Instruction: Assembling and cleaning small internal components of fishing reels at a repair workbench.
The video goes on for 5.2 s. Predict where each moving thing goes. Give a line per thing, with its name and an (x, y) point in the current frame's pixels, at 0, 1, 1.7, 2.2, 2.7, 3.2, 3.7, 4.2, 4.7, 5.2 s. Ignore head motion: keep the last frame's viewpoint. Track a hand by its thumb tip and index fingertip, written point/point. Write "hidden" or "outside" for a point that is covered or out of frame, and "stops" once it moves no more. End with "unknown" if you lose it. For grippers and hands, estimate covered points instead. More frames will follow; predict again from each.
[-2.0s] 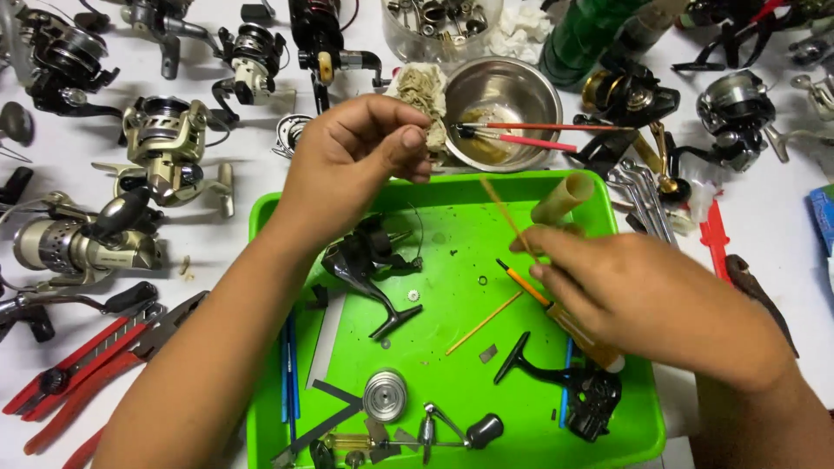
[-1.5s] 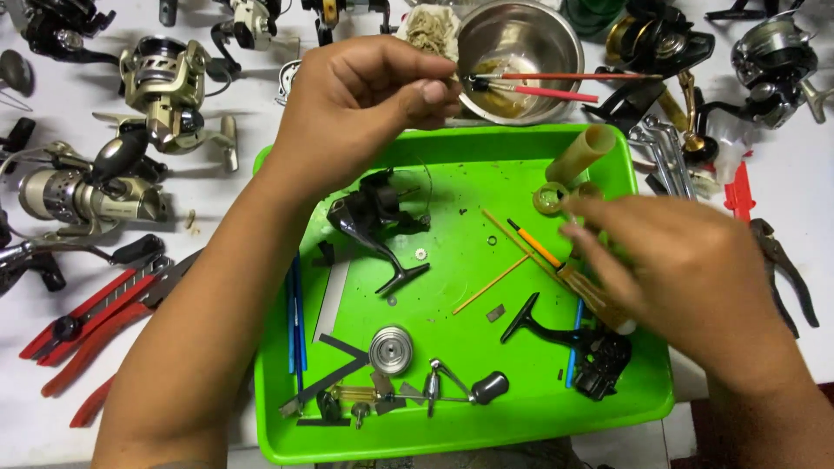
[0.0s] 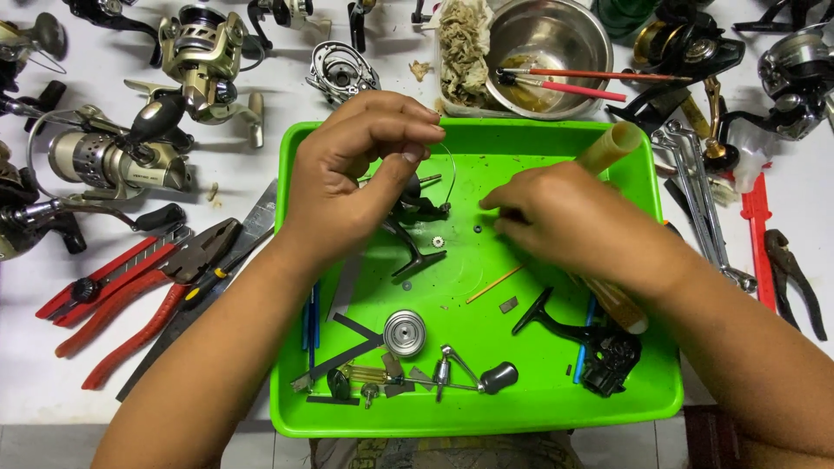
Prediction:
small dark ring: hidden (521, 140) (568, 15) outside hidden hidden hidden hidden hidden hidden
small metal bearing: hidden hidden hidden (522, 35) (512, 20) outside outside outside outside outside
orange-red paintbrush: (593, 74) (593, 74) (593, 74) (593, 74) (593, 74) (578, 64) (559, 59) (587, 25) (593, 22) outside
left hand: (416, 143)/(436, 139) (483, 108)/(506, 53) (542, 29)/outside (507, 36)/(523, 30) (499, 36)/(513, 7) outside outside outside outside outside
right hand: (495, 225)/(481, 206) (529, 143)/(523, 135) (564, 28)/outside (580, 23)/(568, 4) outside (591, 50)/(591, 52) (573, 69)/(577, 70) (608, 34)/(597, 23) (620, 24)/(611, 25) outside

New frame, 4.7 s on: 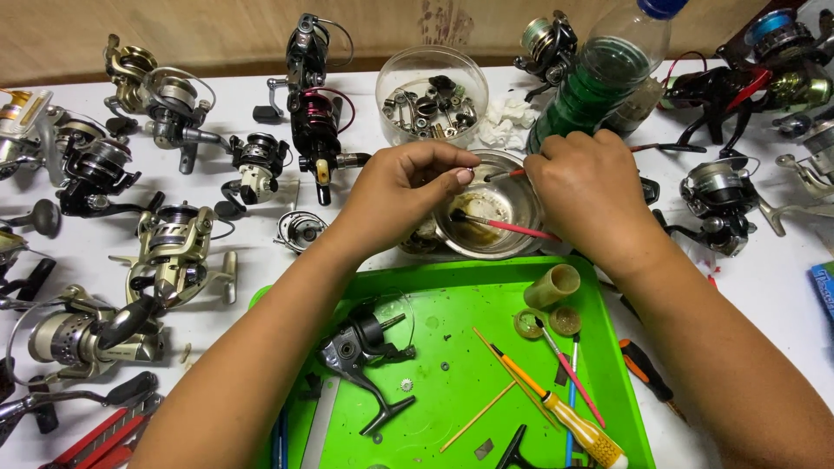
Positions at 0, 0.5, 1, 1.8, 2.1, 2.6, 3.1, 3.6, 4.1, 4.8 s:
orange-red paintbrush: (524, 172) (558, 138) (548, 165) (542, 171) (541, 173) (543, 178) stops
left hand: (467, 177)/(474, 160) (458, 164)/(465, 146) (470, 177)/(475, 159) stops
right hand: (547, 173)/(539, 174) (574, 141)/(568, 135) (563, 161)/(555, 164) (553, 167)/(550, 166) (558, 173)/(549, 166) (560, 183)/(549, 173) (560, 184)/(543, 174) (560, 181)/(547, 171) (558, 185)/(548, 171) (566, 183)/(550, 174)

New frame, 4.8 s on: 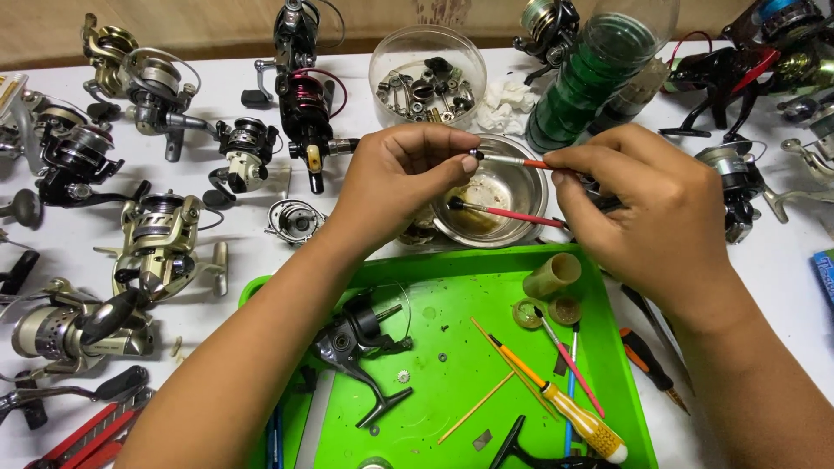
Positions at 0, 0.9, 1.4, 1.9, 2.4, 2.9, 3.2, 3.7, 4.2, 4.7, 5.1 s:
small metal bearing: (476, 154) (479, 158) (475, 155) (475, 156) (474, 154) (474, 156) (476, 158) (457, 142) (448, 133) (457, 149) (437, 123)
orange-red paintbrush: (543, 164) (538, 162) (543, 164) (538, 166) (540, 167) (533, 168) (531, 169) (534, 177) (500, 203) (472, 272) (472, 272)
left hand: (473, 163)/(475, 147) (476, 168)/(481, 151) (471, 166)/(472, 148) (473, 170)/(475, 144) (472, 168)/(475, 144) (474, 172)/(473, 148) (475, 174)/(478, 150) (459, 154)/(460, 134) (446, 145)/(450, 126) (455, 158)/(458, 142) (435, 131)/(435, 115)
right hand: (566, 168)/(549, 158) (568, 159)/(555, 153) (568, 166)/(551, 157) (566, 167)/(549, 160) (566, 168)/(550, 159) (571, 169)/(553, 155) (571, 168)/(555, 157) (552, 175)/(549, 168) (511, 175)/(507, 167) (512, 179)/(506, 163) (506, 188)/(503, 172)

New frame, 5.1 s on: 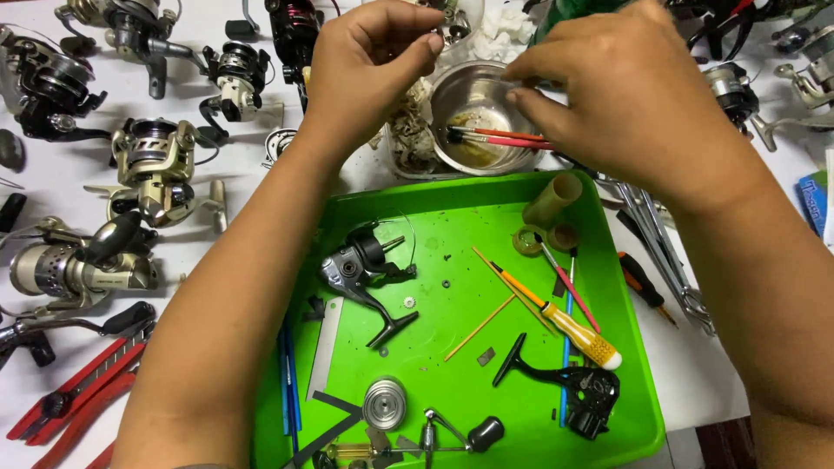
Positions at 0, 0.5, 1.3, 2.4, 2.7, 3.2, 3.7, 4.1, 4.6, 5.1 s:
small metal bearing: (440, 31) outside outside outside hidden hidden hidden hidden hidden hidden
stained crumpled rag: (412, 117) (412, 117) (377, 96) (379, 79) (391, 73) (391, 71) (413, 78) (398, 71) (395, 75) (392, 67)
left hand: (439, 40)/(439, 22) outside outside (411, 5)/outside (414, 12)/outside outside (426, 20)/outside outside stops
right hand: (513, 98)/(509, 82) (423, 71)/(417, 70) (428, 57)/(425, 64) (413, 26)/outside (430, 2)/outside (420, 11)/outside outside/(428, 6) (417, 5)/outside (406, 8)/outside (424, 0)/outside

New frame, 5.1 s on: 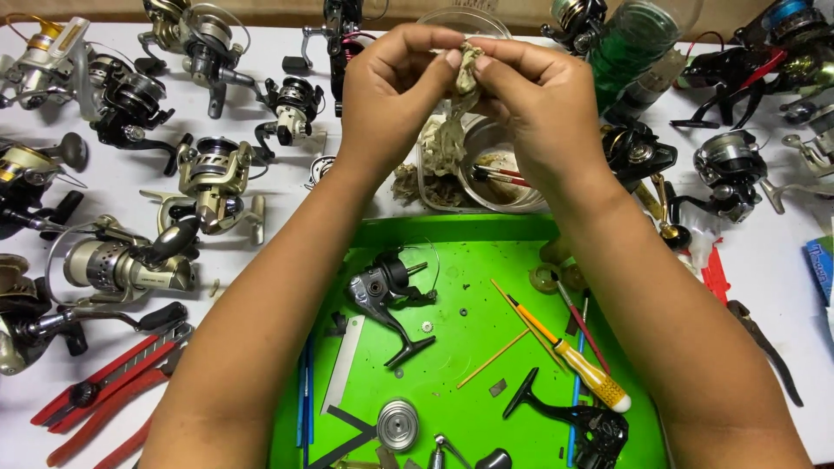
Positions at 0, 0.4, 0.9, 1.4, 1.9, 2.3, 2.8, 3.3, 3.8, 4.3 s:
stained crumpled rag: (450, 117) (449, 126) (448, 132) (446, 137) (437, 152) stops
left hand: (459, 56)/(461, 46) (461, 70)/(472, 45) (462, 70)/(464, 63) (455, 87)/(461, 75) (439, 65)/(440, 51) (442, 68)/(429, 80) (498, 131)/(467, 146) (471, 290)/(481, 252) (540, 288)/(559, 278) (489, 248)/(493, 234)
right hand: (474, 61)/(468, 46) (470, 68)/(458, 47) (469, 87)/(476, 20) (464, 96)/(469, 32) (455, 127)/(438, 115) (451, 135)/(446, 118) (522, 169)/(529, 173) (472, 296)/(467, 279) (547, 384)/(538, 370) (512, 394)/(523, 395)

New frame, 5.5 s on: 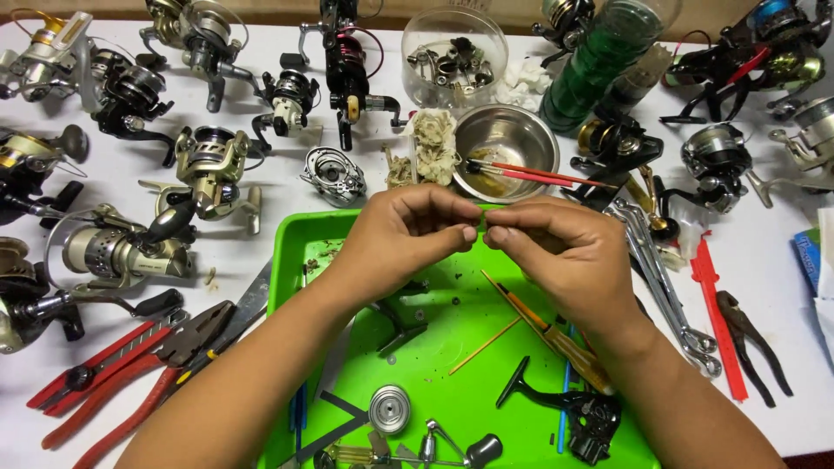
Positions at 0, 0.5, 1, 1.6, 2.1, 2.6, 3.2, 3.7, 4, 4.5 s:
small metal bearing: (481, 221) (482, 235) (486, 237) (488, 238) (491, 239) (492, 236) (490, 237) (495, 235) (490, 240) (494, 243)
left hand: (474, 233)/(477, 217) (475, 242)/(480, 194) (479, 244)/(483, 202) (481, 245)/(481, 202) (486, 244)/(491, 197) (486, 242)/(495, 197) (485, 245)/(491, 229) (486, 238)/(493, 226) (482, 242)/(491, 240) (484, 244)/(491, 244)
right hand: (493, 234)/(491, 219) (486, 247)/(485, 227) (491, 245)/(489, 231) (494, 249)/(496, 235) (496, 251)/(504, 244) (499, 244)/(498, 227) (497, 242)/(496, 235) (501, 238)/(502, 229) (492, 241)/(495, 230) (495, 250)/(502, 234)

